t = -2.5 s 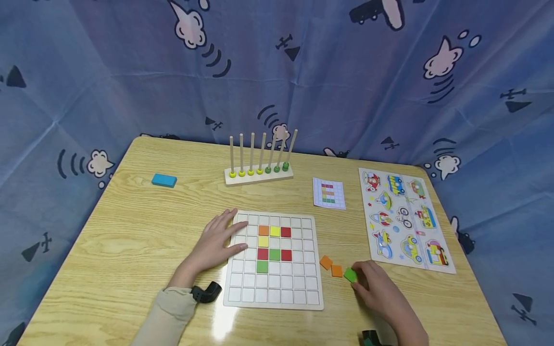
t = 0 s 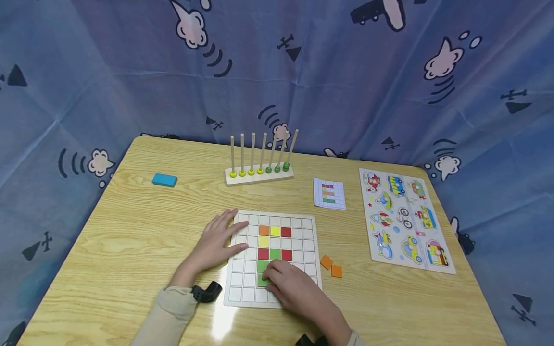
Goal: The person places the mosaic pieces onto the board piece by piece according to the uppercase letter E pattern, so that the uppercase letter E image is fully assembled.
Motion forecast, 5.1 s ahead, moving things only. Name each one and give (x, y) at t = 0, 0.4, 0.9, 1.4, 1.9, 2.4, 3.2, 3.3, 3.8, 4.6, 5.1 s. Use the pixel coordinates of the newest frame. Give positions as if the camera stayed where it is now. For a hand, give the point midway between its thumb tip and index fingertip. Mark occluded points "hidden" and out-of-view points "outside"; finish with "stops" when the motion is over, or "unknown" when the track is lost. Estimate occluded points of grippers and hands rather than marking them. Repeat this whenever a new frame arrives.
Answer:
orange square mosaic tile: (326, 261) (326, 261) (326, 261) (326, 261) (327, 259) (303, 265) (277, 280) stops
right hand: (274, 282) (273, 282) (310, 265) (334, 261) (336, 259) (312, 268) (287, 281) (286, 282) (285, 282) (343, 267) (345, 267)

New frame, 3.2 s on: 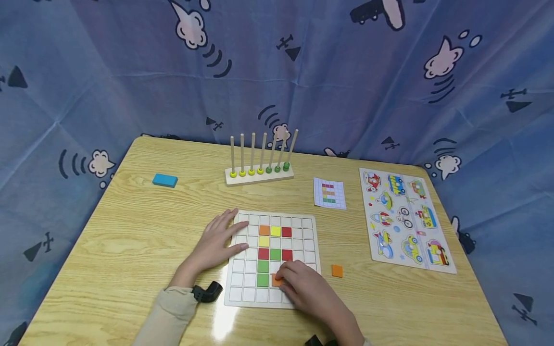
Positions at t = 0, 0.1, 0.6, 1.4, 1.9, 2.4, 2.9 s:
right hand: (287, 281) (286, 281) (285, 282) (343, 266) (346, 267) (337, 267) unknown

